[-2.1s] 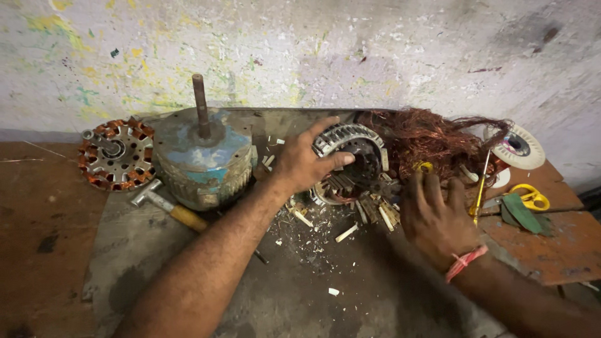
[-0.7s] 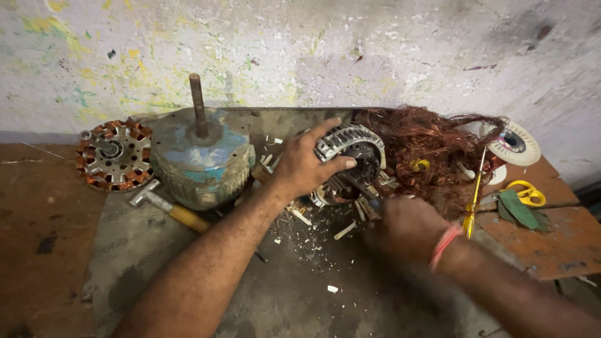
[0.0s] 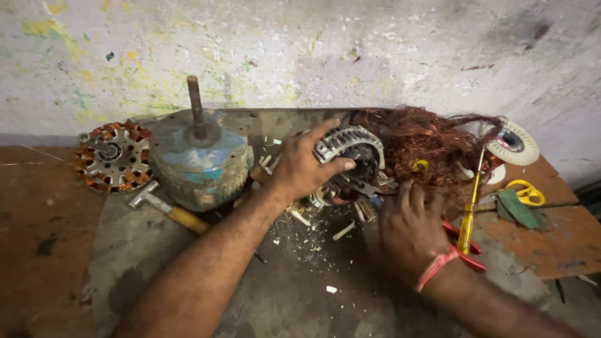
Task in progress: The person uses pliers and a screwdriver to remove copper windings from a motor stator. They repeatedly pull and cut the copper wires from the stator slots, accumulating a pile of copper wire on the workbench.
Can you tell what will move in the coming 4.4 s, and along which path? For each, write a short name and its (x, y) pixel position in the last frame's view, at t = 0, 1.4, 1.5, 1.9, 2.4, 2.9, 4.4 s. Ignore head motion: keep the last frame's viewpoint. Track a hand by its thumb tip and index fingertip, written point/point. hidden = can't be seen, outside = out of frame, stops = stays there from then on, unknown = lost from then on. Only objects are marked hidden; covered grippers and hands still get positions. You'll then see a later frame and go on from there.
blue-handled pliers: (375, 198) (428, 219) (428, 219) (424, 220) (406, 232) stops
yellow-handled screwdriver: (471, 202) (471, 202) (471, 202) (471, 202) (484, 201) (400, 225) (393, 216)
left hand: (353, 165)/(339, 122) (351, 166)/(336, 120) (350, 169)/(337, 125) (340, 169)/(334, 123) (340, 175)/(337, 130) (345, 160)/(334, 129) (347, 161)/(335, 131)
right hand: (374, 229)/(397, 204) (429, 242)/(449, 215) (435, 243)/(450, 216) (421, 241)/(437, 229) (464, 223)/(485, 211) (429, 270)/(427, 243) (411, 245)/(401, 235)

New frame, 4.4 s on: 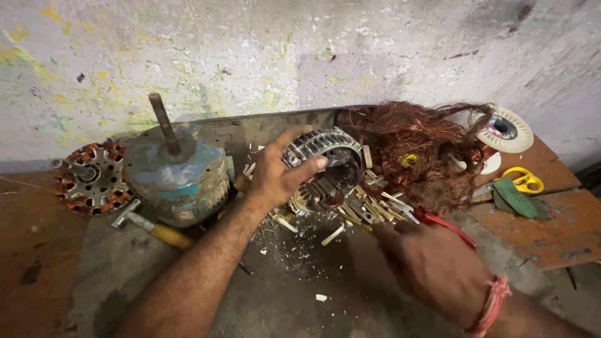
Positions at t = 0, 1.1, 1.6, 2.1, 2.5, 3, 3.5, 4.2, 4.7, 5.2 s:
yellow-handled screwdriver: (362, 222) (352, 231) (349, 237) (336, 214) (350, 214) (376, 231) (375, 219) (371, 230) (379, 235) (372, 233)
left hand: (321, 165)/(310, 134) (323, 162)/(309, 129) (320, 155)/(305, 127) (321, 163)/(308, 131) (324, 169)/(315, 134) (329, 178)/(315, 132) (333, 178)/(316, 131) (325, 176)/(316, 138) (330, 180)/(321, 142) (328, 175)/(315, 130)
right hand: (392, 248)/(381, 237) (381, 276)/(368, 240) (365, 273)/(363, 243) (351, 258)/(350, 228) (367, 240)/(369, 218) (402, 257)/(397, 236) (402, 248)/(401, 235) (398, 271)/(387, 239) (380, 249)/(378, 231) (398, 268)/(393, 243)

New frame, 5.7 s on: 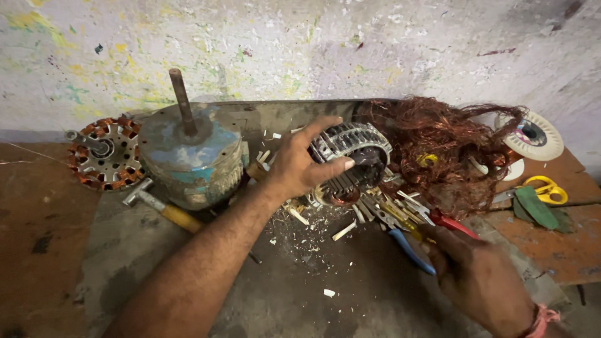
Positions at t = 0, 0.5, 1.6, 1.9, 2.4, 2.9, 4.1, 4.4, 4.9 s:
ring-shaped metal motor stator: (349, 161) (353, 161) (356, 163) (353, 162) (340, 157) (334, 153) stops
yellow-handled screwdriver: (411, 228) (408, 220) (408, 211) (403, 213) (393, 201) (389, 195) (391, 223) (390, 243) (386, 244)
left hand: (346, 167)/(337, 124) (352, 168)/(341, 123) (355, 174)/(347, 130) (351, 171)/(345, 127) (327, 148)/(327, 116) (322, 140)/(319, 112) (324, 146)/(317, 117) (323, 140)/(316, 116) (323, 138)/(313, 115)
right hand: (427, 250)/(418, 226) (435, 250)/(425, 227) (433, 227)/(425, 210) (424, 231)/(421, 226) (426, 223)/(416, 203) (419, 219)/(410, 192) (413, 257)/(412, 239) (406, 273)/(414, 260) (405, 275)/(409, 266)

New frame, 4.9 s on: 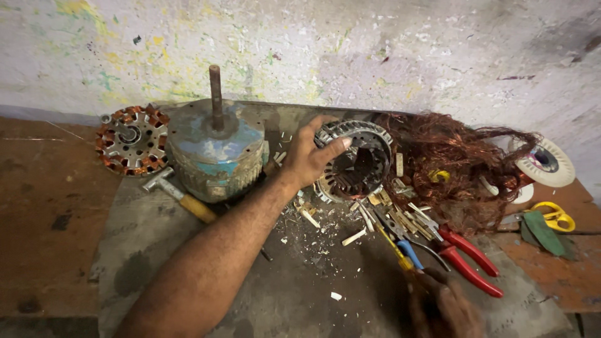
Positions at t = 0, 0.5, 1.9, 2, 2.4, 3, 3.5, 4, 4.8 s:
ring-shaped metal motor stator: (352, 161) (353, 161) (359, 162) (358, 161) (358, 163) (359, 162) (361, 162) (367, 168) (371, 170)
yellow-handled screwdriver: (398, 253) (400, 254) (382, 197) (404, 221) (457, 209) stops
left hand: (346, 143)/(336, 121) (348, 145)/(337, 122) (356, 151)/(342, 118) (354, 146)/(340, 118) (354, 149)/(336, 117) (354, 157)/(348, 130) (355, 156)/(350, 132) (364, 173)/(357, 135) (366, 179)/(361, 138)
right hand: (414, 285)/(420, 276) (419, 284)/(423, 280) (399, 208)/(393, 199) (424, 249)/(426, 235) (469, 234)/(478, 216) (343, 215)/(361, 179) (348, 210)/(359, 208) (351, 211)/(362, 184) (350, 214)/(356, 207)

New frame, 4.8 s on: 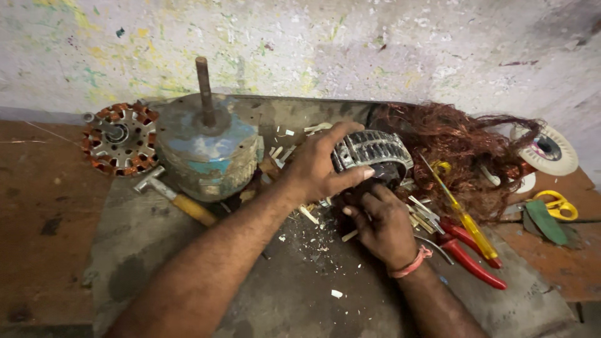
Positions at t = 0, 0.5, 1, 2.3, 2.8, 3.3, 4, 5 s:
blue-handled pliers: (433, 247) (424, 244) (419, 243) (421, 231) (421, 229) (390, 225) (411, 225) (387, 216)
right hand: (349, 211)/(355, 204) (370, 204)/(381, 197) (412, 248)/(426, 244) (421, 228)/(404, 237) (430, 232)/(403, 229) (387, 258)/(390, 230) (412, 241)/(394, 248) (375, 233)/(372, 228)

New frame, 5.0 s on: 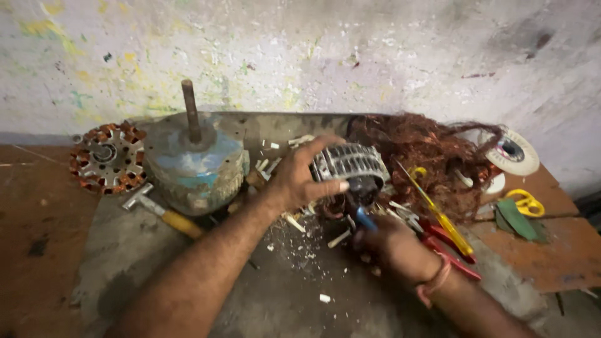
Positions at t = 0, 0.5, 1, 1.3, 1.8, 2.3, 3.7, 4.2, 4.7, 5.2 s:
blue-handled pliers: (362, 218) (360, 221) (371, 219) (356, 216) (367, 216) (368, 212) (415, 237) stops
left hand: (343, 185)/(342, 145) (343, 189)/(345, 139) (341, 187)/(344, 142) (339, 185)/(343, 141) (342, 185)/(345, 138) (344, 188)/(345, 141) (332, 152)/(325, 138) (331, 156)/(318, 143) (328, 158)/(314, 143) (331, 157)/(320, 144)
right hand: (359, 236)/(356, 231) (367, 251)/(369, 229) (389, 223)/(368, 235) (369, 244)/(371, 218) (368, 236)/(370, 235) (368, 227)/(360, 229) (416, 257)/(426, 233) (335, 231)/(343, 202) (361, 230)/(344, 204) (358, 240)/(344, 209)

